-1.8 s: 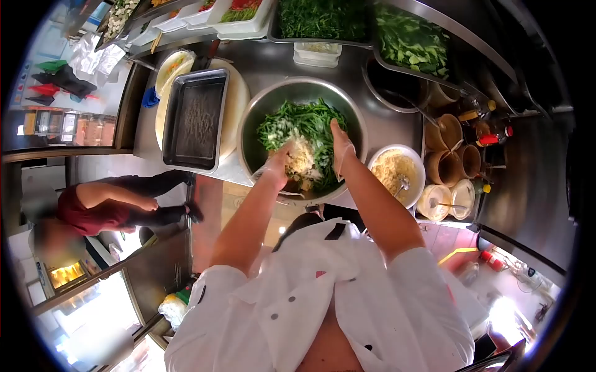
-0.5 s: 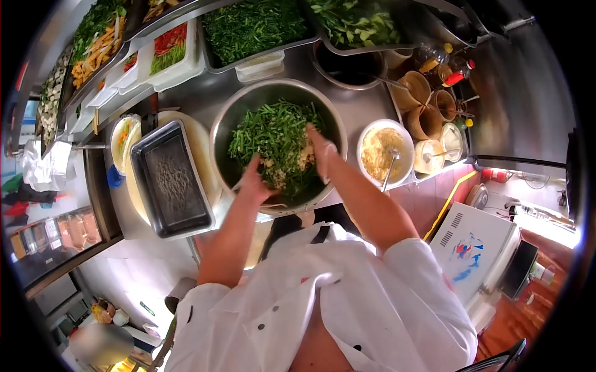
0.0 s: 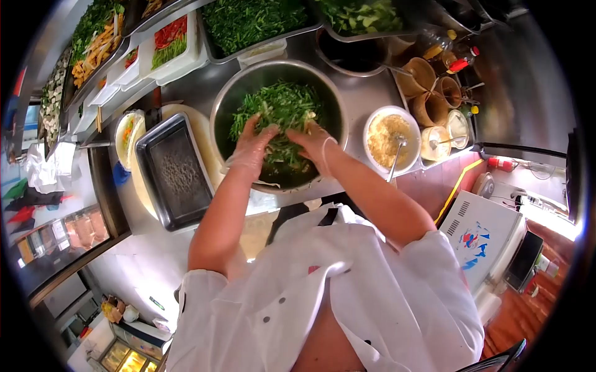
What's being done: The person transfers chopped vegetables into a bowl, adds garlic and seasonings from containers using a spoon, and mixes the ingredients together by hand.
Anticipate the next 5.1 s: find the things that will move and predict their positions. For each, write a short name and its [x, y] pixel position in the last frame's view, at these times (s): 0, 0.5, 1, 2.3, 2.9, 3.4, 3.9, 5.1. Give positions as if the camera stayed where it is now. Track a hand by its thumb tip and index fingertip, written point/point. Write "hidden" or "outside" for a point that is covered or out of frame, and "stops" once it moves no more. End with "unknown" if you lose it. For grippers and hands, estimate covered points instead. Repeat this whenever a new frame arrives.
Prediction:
chopped green vegetables: [277, 121] [274, 124] [279, 121] [287, 120] [294, 129] [299, 133] [301, 141] [302, 140]
left hand: [273, 129]/[262, 120] [285, 141]/[285, 132] [278, 137]/[280, 134] [284, 132]/[264, 127] [270, 124]/[261, 116] [269, 112]/[267, 111] [270, 131]/[272, 137] [287, 131]/[278, 124]
right hand: [289, 129]/[295, 127] [290, 126]/[287, 139] [296, 127]/[283, 139] [296, 114]/[299, 125] [310, 107]/[313, 117] [332, 102]/[326, 109] [324, 119]/[322, 127] [308, 132]/[306, 135]

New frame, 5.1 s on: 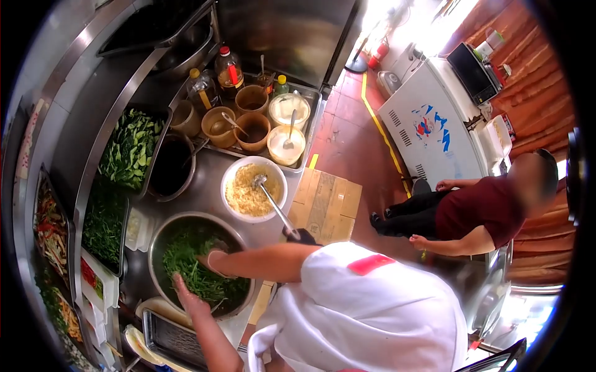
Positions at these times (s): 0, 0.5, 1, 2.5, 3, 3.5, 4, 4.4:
chopped green vegetables: [198, 267] [196, 260] [195, 269] [183, 270] stops
left hand: [178, 279]/[179, 273] [198, 280]/[210, 270] [192, 293]/[201, 283] [185, 289]/[182, 281] [178, 287]/[187, 282] [185, 295]/[195, 291] [190, 274]/[189, 272] [168, 287]/[173, 279]
right hand: [194, 261]/[202, 258] [201, 265]/[221, 266] [195, 244]/[205, 242] [192, 255]/[201, 248] [189, 246]/[205, 252] [181, 265]/[178, 249] [193, 263]/[198, 249] [194, 255]/[197, 249]

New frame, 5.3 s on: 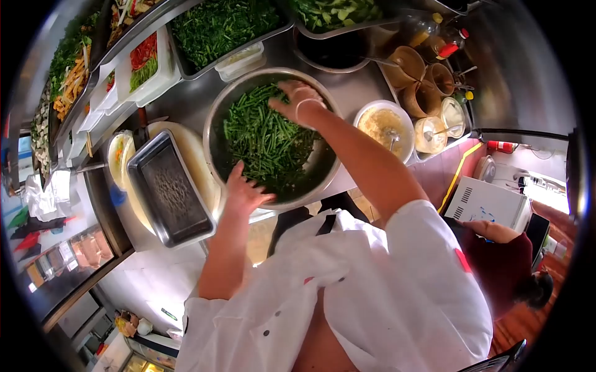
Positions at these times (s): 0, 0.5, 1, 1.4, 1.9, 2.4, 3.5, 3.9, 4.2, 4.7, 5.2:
left hand: [241, 160]/[250, 173] [268, 146]/[256, 141] [251, 137]/[237, 128] [263, 148]/[262, 146] [239, 139]/[235, 139] [247, 158]/[244, 147] [271, 137]/[254, 140] [246, 158]/[244, 162] [260, 135]/[251, 140] [256, 137]/[240, 128] [257, 125]/[246, 130]
right hand: [272, 106]/[285, 89] [264, 150]/[279, 137] [294, 112]/[299, 130] [268, 142]/[282, 154] [276, 134]/[296, 114] [268, 143]/[281, 135] [290, 129]/[290, 141] [286, 104]/[292, 101] [268, 134]/[275, 138] [282, 129]/[296, 120] [263, 140]/[277, 127]

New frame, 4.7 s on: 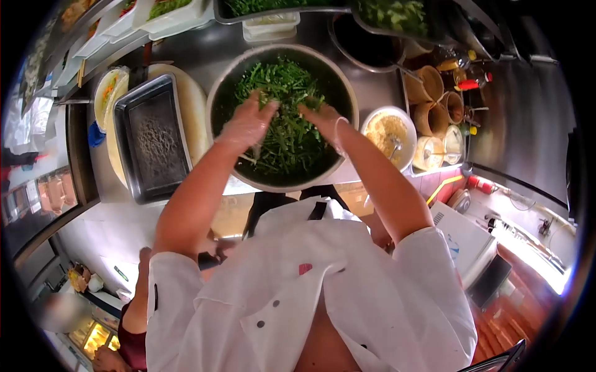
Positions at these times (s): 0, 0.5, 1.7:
left hand: [277, 103]/[257, 90] [277, 92]/[259, 96] [276, 85]/[274, 68]
right hand: [302, 105]/[313, 100] [279, 110]/[291, 102] [285, 68]/[303, 79]

